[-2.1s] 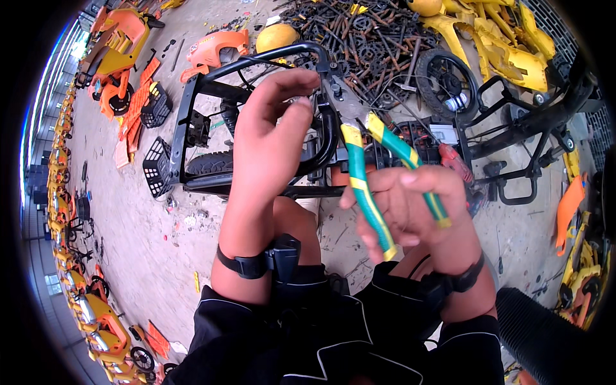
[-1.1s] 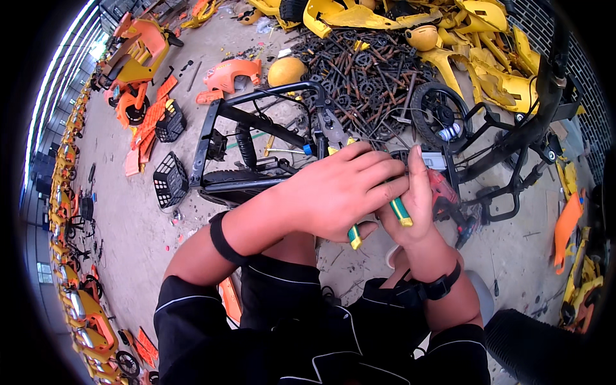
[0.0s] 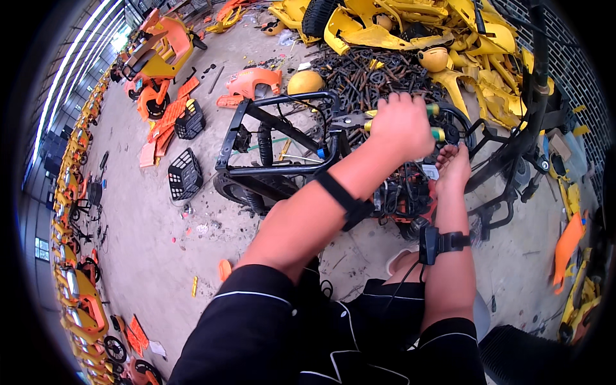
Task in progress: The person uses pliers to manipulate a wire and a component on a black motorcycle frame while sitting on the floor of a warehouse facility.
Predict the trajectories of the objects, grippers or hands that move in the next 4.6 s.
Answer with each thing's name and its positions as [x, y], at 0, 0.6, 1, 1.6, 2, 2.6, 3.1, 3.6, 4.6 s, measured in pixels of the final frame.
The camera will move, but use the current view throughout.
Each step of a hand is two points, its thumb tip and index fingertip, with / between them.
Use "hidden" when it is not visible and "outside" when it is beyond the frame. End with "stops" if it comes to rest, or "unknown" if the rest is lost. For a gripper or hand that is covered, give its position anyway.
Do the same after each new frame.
green and yellow handled pliers: [383, 122] [378, 120] [372, 146] [377, 120] [367, 159] [360, 161] [378, 115] [376, 109] [370, 160]
left hand: [417, 135]/[410, 111] [410, 132]/[400, 108] [401, 172]/[410, 147] [416, 127]/[404, 106] [390, 194]/[410, 167] [373, 200]/[406, 172] [407, 123]/[396, 101] [409, 116]/[391, 92] [387, 190]/[412, 167]
right hand: [461, 142]/[446, 145] [450, 142]/[436, 147] [441, 136]/[428, 142] [372, 167]/[373, 156] [335, 166]/[337, 146] [345, 149]/[349, 134] [348, 149]/[352, 135] [344, 148]/[348, 135] [341, 146]/[346, 133]

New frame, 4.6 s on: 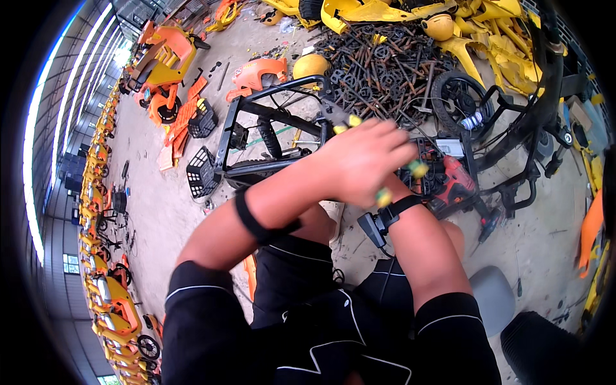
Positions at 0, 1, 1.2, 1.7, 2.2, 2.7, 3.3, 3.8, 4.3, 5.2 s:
green and yellow handled pliers: [362, 141] [351, 82] [372, 131] [362, 81] [353, 74] [371, 113] [376, 115] [345, 146] [377, 95] [328, 154]
left hand: [385, 172]/[411, 145] [382, 69]/[356, 56] [400, 153]/[413, 123] [394, 87]/[376, 66] [394, 79]/[370, 63] [403, 129]/[405, 103] [403, 134]/[409, 105] [369, 183]/[399, 146] [402, 103]/[390, 77] [354, 200]/[381, 177]
right hand: [344, 127]/[348, 114] [336, 128]/[340, 115] [346, 128]/[350, 116] [342, 132]/[346, 120] [339, 128]/[344, 117] [342, 129]/[346, 118] [343, 129]/[347, 118] [337, 133]/[341, 122] [341, 131]/[346, 121] [341, 140]/[347, 131]

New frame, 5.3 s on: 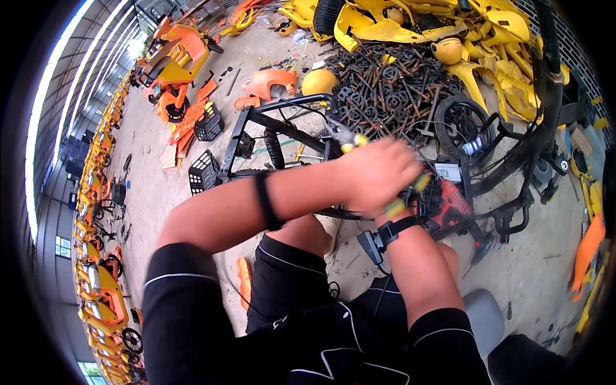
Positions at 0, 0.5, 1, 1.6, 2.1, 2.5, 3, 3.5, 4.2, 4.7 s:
green and yellow handled pliers: [369, 157] [326, 176] [373, 144] [380, 134] [366, 109] [372, 117] [358, 166] [339, 166] [352, 163] [336, 170]
left hand: [385, 181]/[398, 160] [341, 222]/[363, 205] [396, 167]/[405, 139] [403, 157]/[407, 129] [397, 118]/[383, 97] [399, 136]/[396, 111] [372, 198]/[389, 169] [350, 209]/[388, 181] [374, 191]/[391, 165] [351, 213]/[389, 187]
right hand: [348, 155]/[355, 145] [329, 162]/[333, 146] [338, 157]/[337, 140] [332, 154]/[334, 141] [324, 161]/[327, 141] [329, 154]/[332, 135] [328, 153]/[330, 138] [325, 144]/[323, 135] [319, 157]/[317, 140] [328, 154]/[330, 137]

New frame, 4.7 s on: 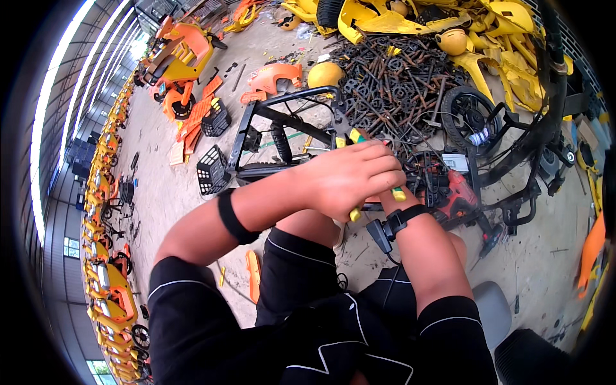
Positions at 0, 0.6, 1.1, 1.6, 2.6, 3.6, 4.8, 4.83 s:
green and yellow handled pliers: [356, 155] [368, 155] [399, 118] [383, 94] [397, 114] [361, 156] [370, 150] [388, 141]
left hand: [369, 199]/[408, 173] [403, 185]/[423, 157] [424, 136]/[423, 108] [419, 100]/[406, 81] [417, 134]/[418, 112] [384, 196]/[407, 171] [388, 193]/[419, 161] [405, 180]/[428, 148]
right hand: [347, 140]/[349, 124] [359, 138]/[357, 127] [363, 139]/[358, 131] [366, 142]/[356, 137] unknown

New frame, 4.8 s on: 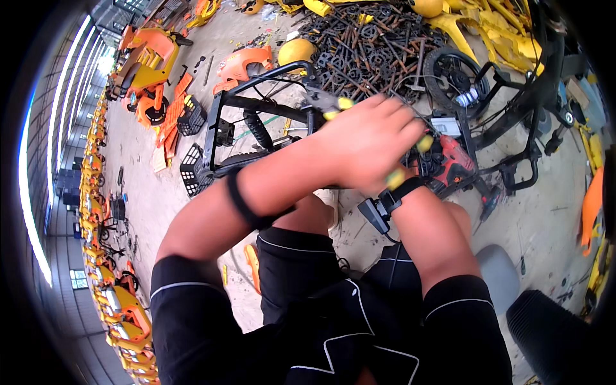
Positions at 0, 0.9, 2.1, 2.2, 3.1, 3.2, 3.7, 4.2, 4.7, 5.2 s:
green and yellow handled pliers: [355, 119] [339, 67] [344, 81] [346, 128] [310, 145] [339, 132] [354, 127] [338, 130] [344, 132] [357, 85]
left hand: [382, 158]/[401, 119] [381, 74]/[364, 57] [384, 77]/[369, 57] [381, 162]/[394, 137] [325, 195]/[345, 186] [362, 180]/[390, 150] [394, 157]/[403, 135] [363, 172]/[387, 149] [382, 173]/[391, 147] [392, 93]/[389, 66]

